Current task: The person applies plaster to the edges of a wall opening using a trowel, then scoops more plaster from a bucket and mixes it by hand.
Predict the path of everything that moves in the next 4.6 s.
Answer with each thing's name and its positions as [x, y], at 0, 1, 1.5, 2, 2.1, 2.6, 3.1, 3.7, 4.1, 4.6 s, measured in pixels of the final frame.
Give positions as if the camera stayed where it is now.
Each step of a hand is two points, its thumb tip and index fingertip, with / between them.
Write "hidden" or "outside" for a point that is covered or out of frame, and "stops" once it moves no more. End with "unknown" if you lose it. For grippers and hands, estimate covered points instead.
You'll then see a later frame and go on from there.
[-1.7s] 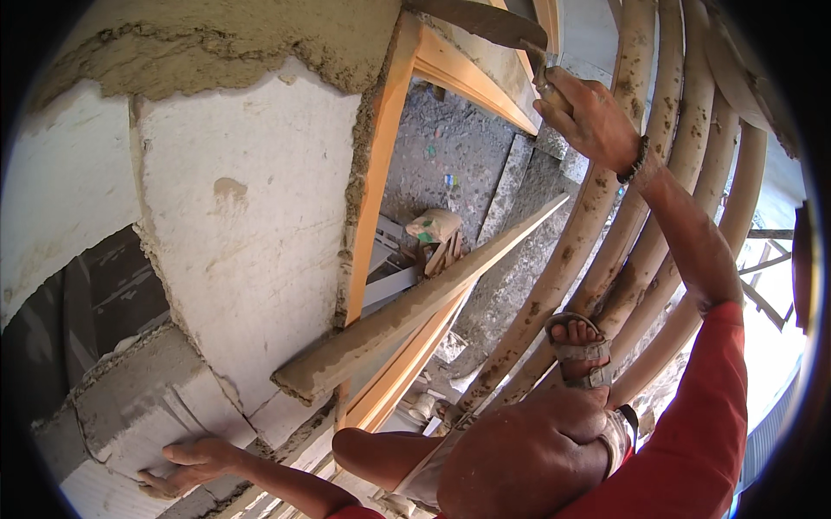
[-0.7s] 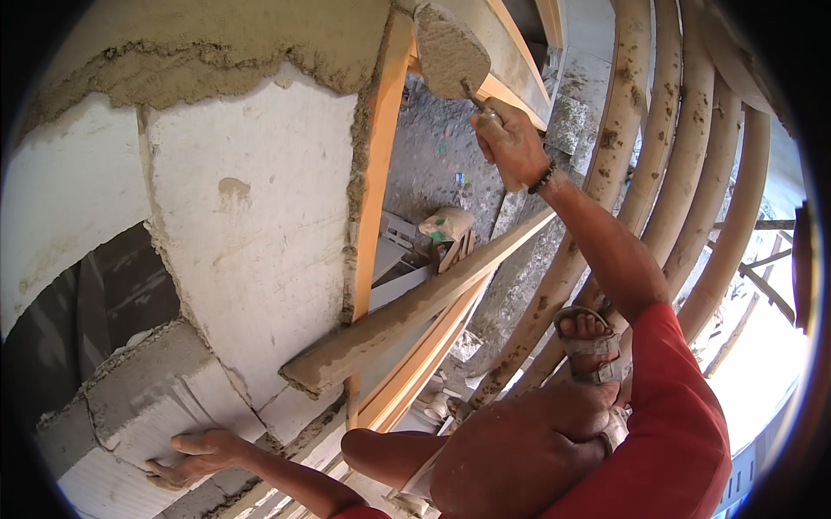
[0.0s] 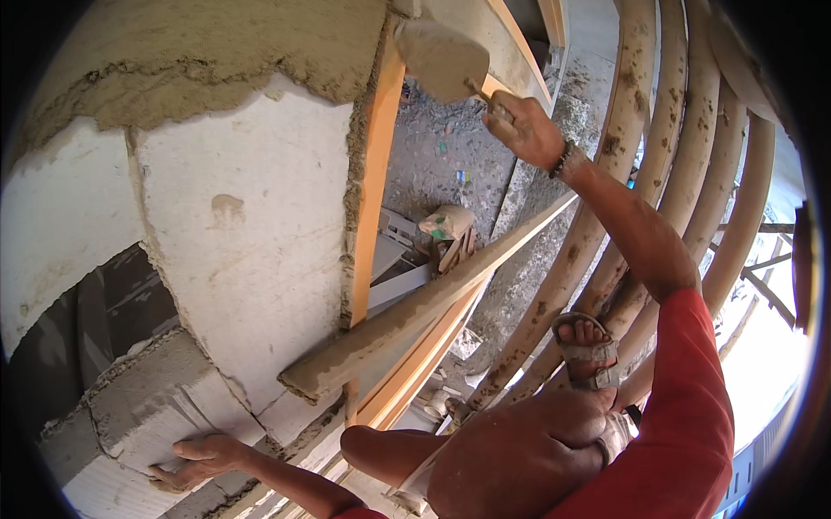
steel trowel with wooden handle: [467, 80] [471, 73] [459, 117] [495, 163] [491, 149] [449, 210] [418, 302] [443, 242] [439, 320] [509, 98]
left hand: [171, 445]/[146, 466] [173, 448]/[149, 468] [172, 447]/[147, 466] [177, 442]/[153, 462] [176, 441]/[151, 464] [176, 443]/[151, 466] [182, 432]/[154, 463] stops
right hand: [485, 119]/[502, 118] [498, 100]/[513, 100] [478, 155]/[487, 150] [521, 223]/[522, 232] [515, 197]/[511, 209] [474, 278]/[499, 283] [435, 353]/[455, 341] [476, 294]/[480, 290] [452, 358]/[478, 350] [521, 144]/[523, 154]

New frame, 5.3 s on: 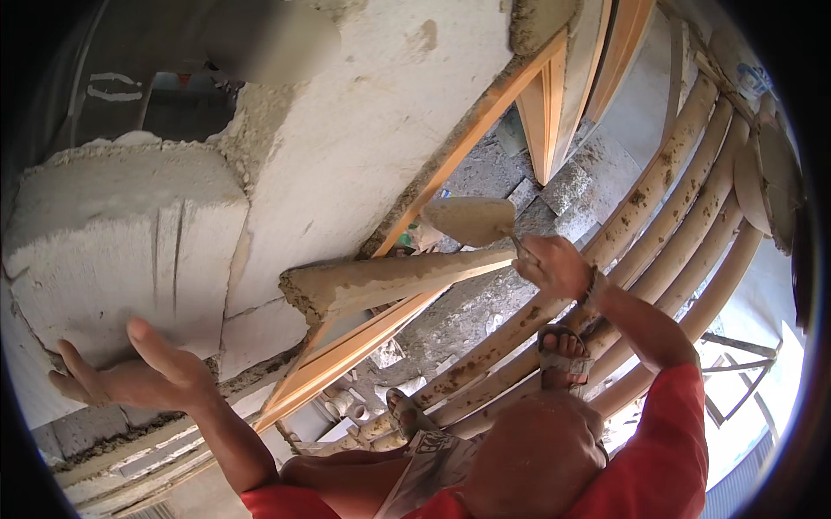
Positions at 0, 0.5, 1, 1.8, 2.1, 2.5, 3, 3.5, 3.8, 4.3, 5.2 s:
steel trowel with wooden handle: [497, 227] [539, 119] [442, 170] [378, 253] [360, 273] [330, 304] [366, 268] [429, 184] [461, 161] [511, 96] [620, 171]
long wooden straightedge: [403, 276] [413, 271] [442, 309] [458, 337] [463, 331] [457, 335] [449, 339] [457, 330] [462, 324] [440, 314] [435, 314]
left hand: [144, 316]/[70, 341] [328, 310]/[346, 288] [361, 377]/[367, 361] [392, 429]/[395, 409] [401, 433]/[397, 406] [409, 440]/[395, 407] [394, 431]/[387, 411] [391, 418]/[396, 402] [380, 412]/[382, 394] [365, 381]/[373, 371] [357, 375]/[372, 364]
right hand: [520, 263]/[527, 253] [605, 159]/[590, 134] [504, 187]/[491, 161] [430, 263]/[416, 241] [412, 290]/[404, 270] [373, 318]/[358, 298] [422, 280]/[402, 259] [497, 210]/[477, 184] [533, 185]/[512, 154] [579, 121]/[557, 92] [635, 224]/[641, 229]

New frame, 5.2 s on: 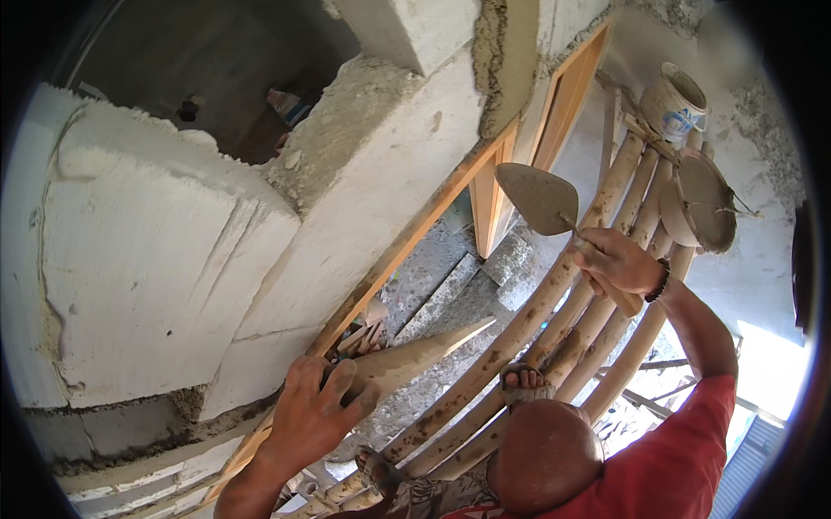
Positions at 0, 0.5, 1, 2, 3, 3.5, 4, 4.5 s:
steel trowel with wooden handle: [561, 218] [559, 181] [525, 271] [446, 300] [359, 394] [347, 407] [347, 415] [353, 406]
long wooden straightedge: [405, 362] [426, 349] [400, 373] [292, 507] outside outside outside [248, 497]
left hand: [351, 403]/[367, 391] [339, 391]/[360, 377] [344, 409]/[358, 389] outside/[281, 514] outside outside outside [210, 502]/[199, 501]
right hand: [576, 254]/[581, 260] [557, 206]/[547, 215] [542, 305]/[552, 296] [486, 323]/[484, 318] [396, 407]/[386, 386] [376, 421]/[366, 402] [372, 426]/[363, 407] [377, 416]/[377, 404]

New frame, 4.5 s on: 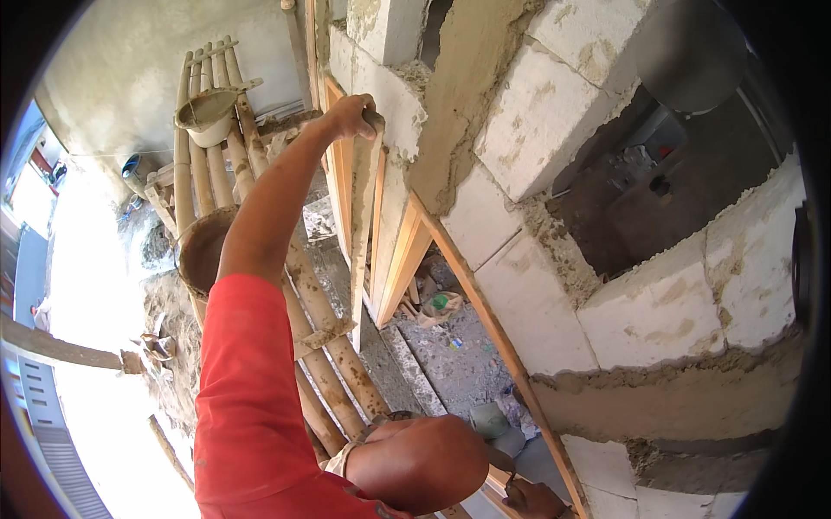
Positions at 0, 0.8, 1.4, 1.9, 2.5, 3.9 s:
steel trowel with wooden handle: [504, 465] hidden hidden [510, 456] [503, 450] [491, 449]
long wooden straightedge: [364, 214] [380, 198] [376, 202] [370, 216] [371, 242] [365, 207]
left hand: [370, 136]/[372, 112] [392, 116]/[395, 114] [392, 115]/[388, 113] [396, 153]/[375, 127] [396, 196]/[372, 156] [393, 147]/[367, 115]
right hand: [506, 498]/[508, 492] [505, 492]/[512, 482] [505, 484]/[511, 475] [505, 483]/[509, 471] [498, 487]/[508, 472] [491, 487]/[502, 477]

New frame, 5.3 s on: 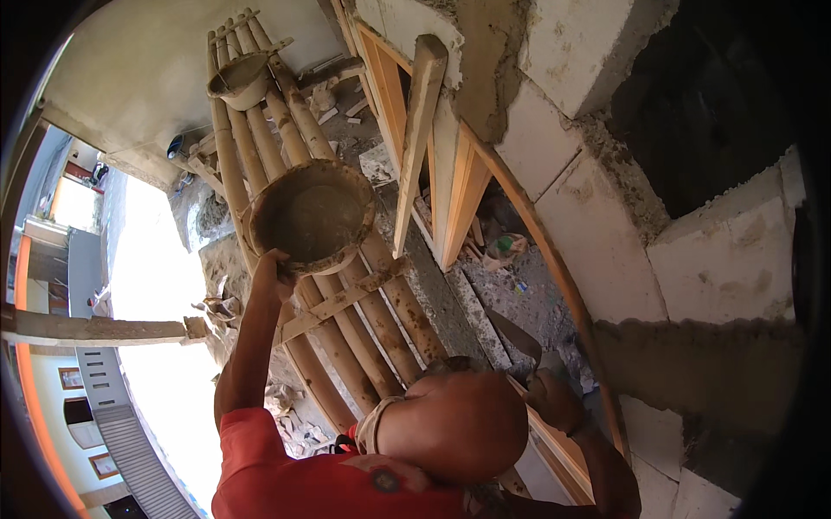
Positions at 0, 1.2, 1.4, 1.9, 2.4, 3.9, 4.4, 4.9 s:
steel trowel with wooden handle: [527, 348] [530, 507] outside outside outside outside stops
dark mortar-crusted bucket: [312, 218] [539, 438] [546, 466] outside outside stops
left hand: [283, 255]/[283, 250] [529, 401]/[537, 393] [544, 433]/[551, 424] outside outside outside outside outside
right hand: [525, 398]/[536, 379] [501, 513]/[502, 511] outside outside outside outside outside outside

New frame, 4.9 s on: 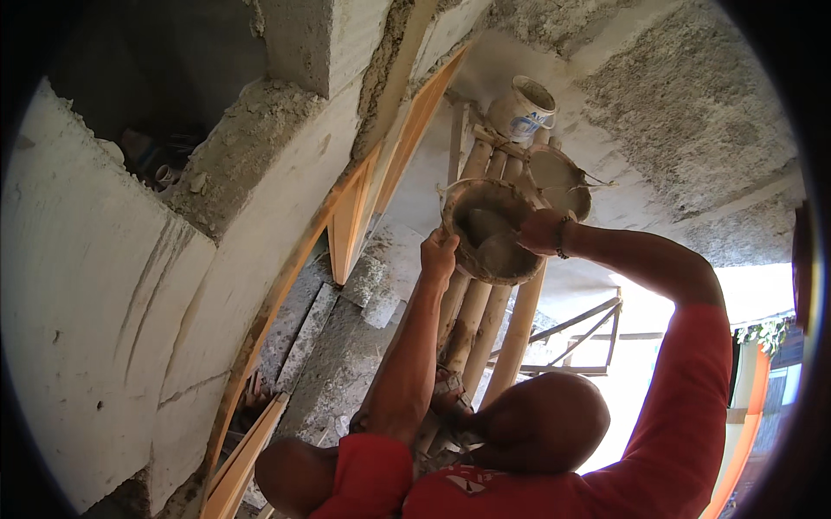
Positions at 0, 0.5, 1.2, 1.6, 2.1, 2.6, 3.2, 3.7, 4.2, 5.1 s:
dark mortar-crusted bucket: [493, 231] [483, 227] [491, 228] [480, 229] [484, 228] [475, 234] [493, 212] stops
white paint pail with blue label: [522, 110] [522, 110] [522, 110] [522, 110] [522, 110] [509, 105] [498, 116] [514, 90] [519, 107] [527, 133]
left hand: [455, 235]/[455, 228] [450, 230]/[450, 225] [451, 232]/[449, 229] [436, 235]/[438, 229] [432, 218]/[436, 211] [427, 222]/[413, 220] [448, 233]/[405, 224] [454, 226]/[418, 214] stops
right hand: [520, 236]/[518, 232] [519, 244]/[523, 241] [527, 241]/[527, 240] [508, 225]/[514, 223] [558, 119]/[561, 113] [535, 103]/[541, 112] [516, 141]/[522, 133] [546, 95]/[539, 91] [539, 84]/[527, 77] [549, 102]/[529, 88]

